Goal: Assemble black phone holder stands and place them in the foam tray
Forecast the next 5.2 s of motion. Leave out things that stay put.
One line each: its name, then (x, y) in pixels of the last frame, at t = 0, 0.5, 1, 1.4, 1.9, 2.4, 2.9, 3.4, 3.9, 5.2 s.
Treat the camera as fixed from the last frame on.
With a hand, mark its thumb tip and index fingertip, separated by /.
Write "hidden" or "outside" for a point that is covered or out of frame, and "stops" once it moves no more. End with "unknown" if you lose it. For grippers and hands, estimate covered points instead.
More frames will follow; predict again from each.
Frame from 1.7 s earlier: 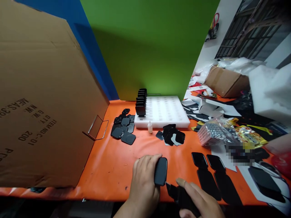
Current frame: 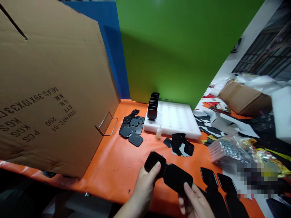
black folding phone stand: (168, 173) (163, 143) (149, 115) (150, 117) (152, 117) (152, 117) (153, 118) (155, 110) (154, 111) (152, 116)
left hand: (158, 162)/(162, 161) (141, 168)/(143, 155) (135, 163)/(141, 157) (136, 164)/(141, 159) (139, 165)/(143, 160) (145, 127)/(147, 123) (153, 116)/(155, 116) (156, 99)/(151, 100) (156, 108)/(158, 108) (186, 212)/(195, 216)
right hand: (182, 185)/(178, 188) (171, 132)/(168, 129) (153, 111)/(151, 110) (151, 116)/(151, 118) (214, 145)/(209, 144) (193, 164)/(186, 162) (170, 125)/(166, 121) (168, 125)/(165, 122) (169, 125)/(165, 122) (196, 188)/(194, 178)

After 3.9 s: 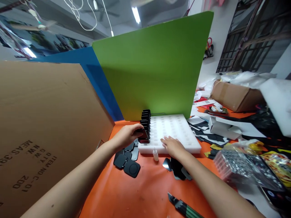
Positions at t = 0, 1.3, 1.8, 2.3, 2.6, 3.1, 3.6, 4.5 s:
green and black utility knife: (185, 208) (191, 210) (180, 215) outside outside (104, 186) stops
left hand: (142, 133)/(145, 132) outside unknown
right hand: (164, 144)/(161, 140) outside/(204, 215) outside outside outside outside outside outside

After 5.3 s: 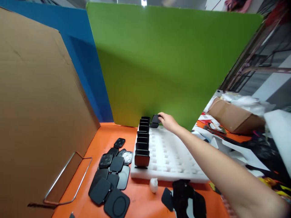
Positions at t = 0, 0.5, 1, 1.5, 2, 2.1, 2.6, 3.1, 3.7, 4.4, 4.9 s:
black folding phone stand: hidden hidden outside outside outside outside outside (184, 190) stops
white foam tray filled with black stands: (281, 133) (281, 133) (281, 133) (281, 133) (281, 133) (281, 133) (281, 133) outside outside outside outside
right hand: (160, 118)/(157, 117) (166, 127)/(164, 122) outside outside outside unknown

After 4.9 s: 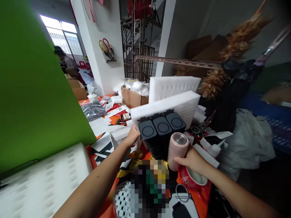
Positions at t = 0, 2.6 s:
pink thermos bottle: (177, 151) (184, 145)
white foam tray filled with black stands: (165, 119) (135, 123)
left hand: (147, 132)/(143, 122) (113, 130)/(118, 132)
right hand: (176, 160)/(175, 152) (192, 155)/(196, 144)

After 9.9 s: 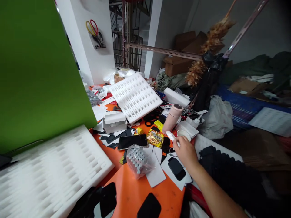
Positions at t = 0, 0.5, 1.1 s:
small white scrap: (171, 137) (170, 153) (172, 157)
right hand: (175, 141)/(174, 141) (175, 157)/(175, 160) (179, 162)/(178, 165)

